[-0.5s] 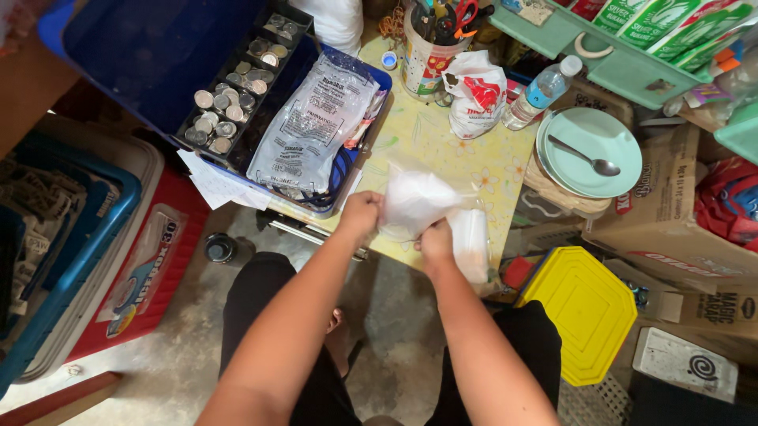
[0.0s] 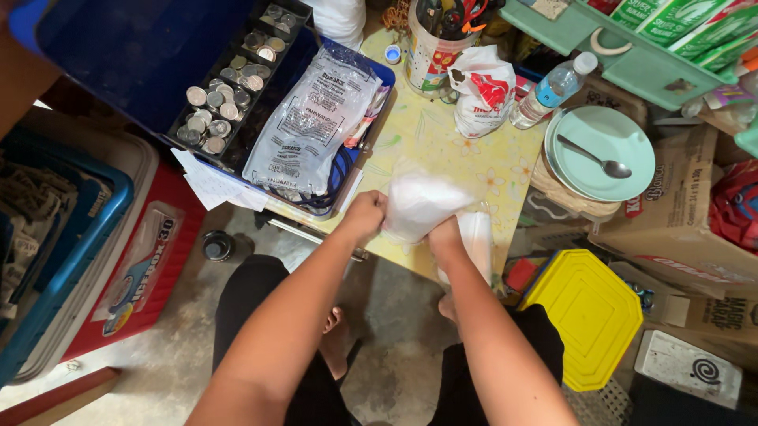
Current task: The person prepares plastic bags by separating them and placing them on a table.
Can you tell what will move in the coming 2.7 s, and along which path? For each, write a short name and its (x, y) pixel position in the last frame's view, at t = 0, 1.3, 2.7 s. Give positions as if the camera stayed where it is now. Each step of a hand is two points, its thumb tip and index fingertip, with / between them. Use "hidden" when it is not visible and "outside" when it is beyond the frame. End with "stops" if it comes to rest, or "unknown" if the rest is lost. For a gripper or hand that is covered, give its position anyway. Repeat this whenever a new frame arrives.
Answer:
left hand: (388, 206)/(392, 208) (382, 236)/(379, 219) (400, 272)/(384, 237)
right hand: (431, 205)/(419, 205) (414, 248)/(422, 229) (433, 276)/(443, 243)

